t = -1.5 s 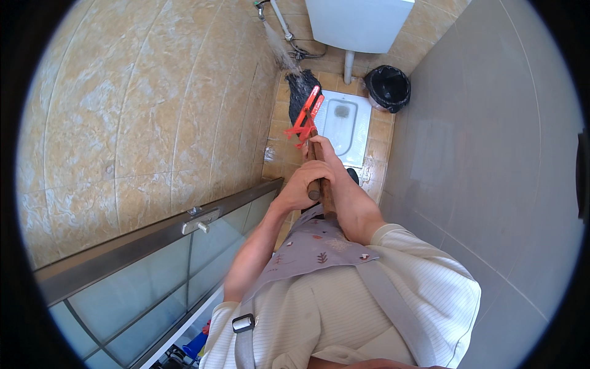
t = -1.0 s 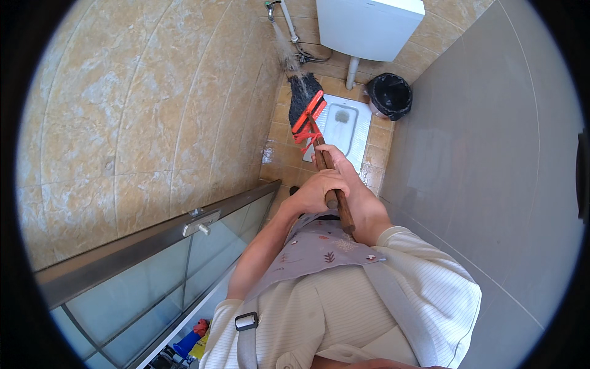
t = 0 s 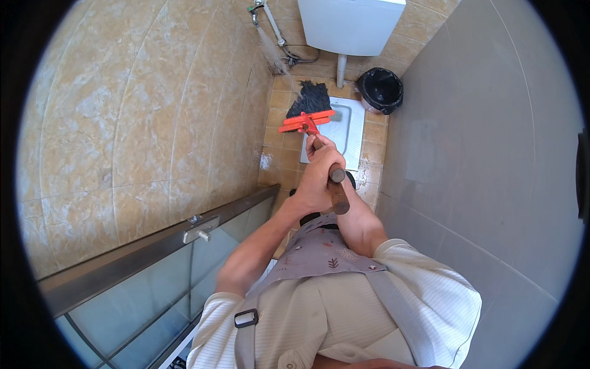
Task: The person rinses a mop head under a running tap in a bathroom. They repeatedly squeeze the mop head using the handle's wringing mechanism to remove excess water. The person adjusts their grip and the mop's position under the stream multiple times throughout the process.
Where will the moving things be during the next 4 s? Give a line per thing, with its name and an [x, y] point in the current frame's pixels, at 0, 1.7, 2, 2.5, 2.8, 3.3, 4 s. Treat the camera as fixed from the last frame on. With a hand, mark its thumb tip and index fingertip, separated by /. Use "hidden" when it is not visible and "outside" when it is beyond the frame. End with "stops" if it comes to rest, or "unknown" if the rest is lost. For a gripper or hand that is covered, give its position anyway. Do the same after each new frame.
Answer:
black string mop with red clamp and dark brown wooden handle: [311, 127] [299, 131] [298, 132] [296, 132] [296, 133] [310, 112] [298, 130]
black string mop with red clamp and thicker reddish wooden handle: [314, 137] [300, 139] [300, 140] [298, 139] [296, 140] [292, 149] [294, 137]
left hand: [343, 179]/[340, 169] [313, 185]/[306, 172] [313, 175]/[305, 160] [318, 171]/[312, 159] [319, 175]/[316, 151] [302, 182]/[300, 178] [310, 171]/[297, 147]
right hand: [318, 132]/[313, 132] [295, 139]/[294, 143] [301, 142]/[298, 145] [305, 162]/[293, 149] [311, 166]/[300, 156] [332, 102]/[335, 103] [297, 160]/[285, 147]

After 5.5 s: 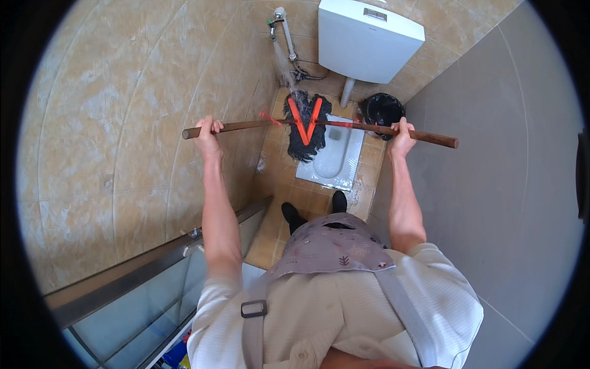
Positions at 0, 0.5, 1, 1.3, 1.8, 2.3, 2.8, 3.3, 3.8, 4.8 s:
black string mop with red clamp and dark brown wooden handle: [270, 123] [271, 125] [270, 129] [273, 129] [276, 130] [291, 130] [301, 136] [274, 129] [261, 130] [315, 122]
black string mop with red clamp and thicker reddish wooden handle: [343, 125] [340, 123] [335, 124] [335, 125] [337, 124] [340, 122] [320, 120] [299, 129] [292, 134] [324, 127]
left hand: [212, 112]/[213, 123] [210, 117]/[211, 128] [217, 123]/[217, 133] [221, 121]/[222, 132] [227, 120]/[226, 131] [250, 115]/[249, 129] [291, 129]/[289, 136] [267, 153]/[262, 138] [255, 166]/[251, 166] [348, 187]/[339, 180]
right hand: [403, 117]/[401, 127] [379, 108]/[380, 117] [368, 107]/[369, 117] [369, 107]/[370, 117] [369, 107]/[371, 117] [352, 102]/[357, 111] [292, 121]/[292, 115] [270, 145]/[265, 139] [269, 153]/[262, 148] [301, 132]/[300, 135]

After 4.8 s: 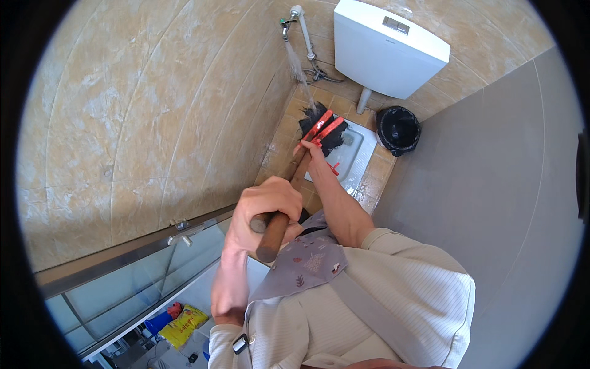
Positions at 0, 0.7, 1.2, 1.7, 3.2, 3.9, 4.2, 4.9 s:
black string mop with red clamp and dark brown wooden handle: [307, 138] [307, 142] [302, 168] [280, 145] [301, 150] [296, 159] [293, 164] [282, 151]
black string mop with red clamp and thicker reddish wooden handle: [315, 144] [312, 148] [308, 175] [287, 151] [304, 156] [299, 165] [295, 170] [287, 158]
left hand: [302, 228]/[293, 221] [270, 217]/[250, 197] [247, 201]/[226, 185] [219, 249]/[188, 251] [288, 197]/[279, 191] [281, 207]/[275, 202] [271, 210]/[263, 207] [260, 204]/[248, 201]
right hand: [302, 139]/[301, 142] [301, 137]/[300, 140] [301, 159]/[302, 162] [285, 126]/[286, 131] [299, 152]/[295, 161] [283, 165]/[287, 168] [277, 170]/[281, 172] [267, 153]/[270, 154]

